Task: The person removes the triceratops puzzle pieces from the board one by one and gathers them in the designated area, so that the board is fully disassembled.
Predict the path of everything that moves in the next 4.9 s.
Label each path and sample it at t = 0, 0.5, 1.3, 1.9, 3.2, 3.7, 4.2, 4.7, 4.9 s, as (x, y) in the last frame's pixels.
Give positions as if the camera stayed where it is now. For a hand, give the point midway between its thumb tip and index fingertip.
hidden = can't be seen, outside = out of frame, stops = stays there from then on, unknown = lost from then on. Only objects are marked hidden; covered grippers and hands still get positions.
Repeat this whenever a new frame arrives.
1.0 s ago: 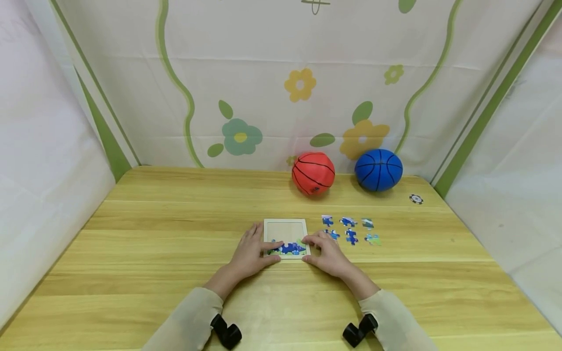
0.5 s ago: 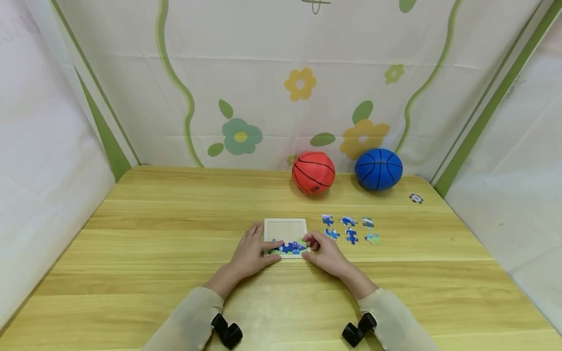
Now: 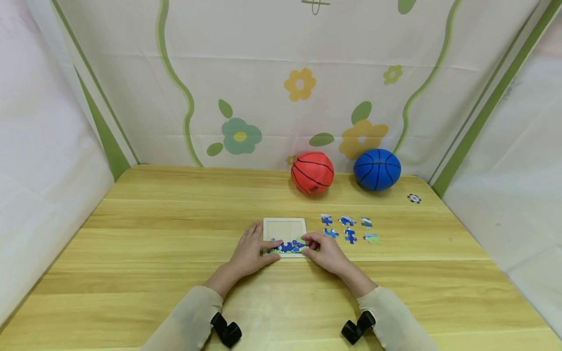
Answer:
blue and green puzzle piece: (299, 246) (341, 241) (379, 256) stops
right hand: (302, 247) (343, 243) (385, 258) (384, 258) (288, 250) stops

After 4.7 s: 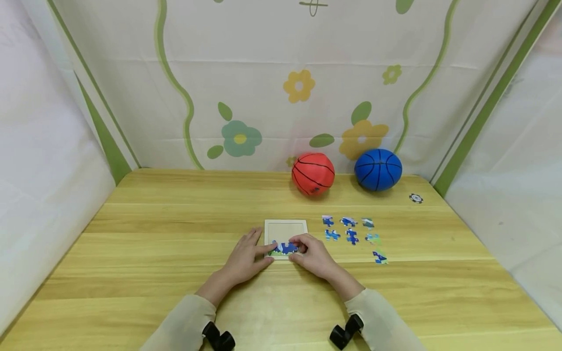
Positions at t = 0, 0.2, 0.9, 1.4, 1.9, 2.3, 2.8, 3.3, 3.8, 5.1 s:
dark blue puzzle piece: (288, 248) (288, 247) (349, 239) (359, 252) (357, 255) (357, 256) (357, 256) (357, 256) (357, 256) hidden
right hand: (289, 252) (289, 250) (352, 241) (364, 254) (361, 256) (353, 248) (290, 247) (277, 253) (277, 254) unknown

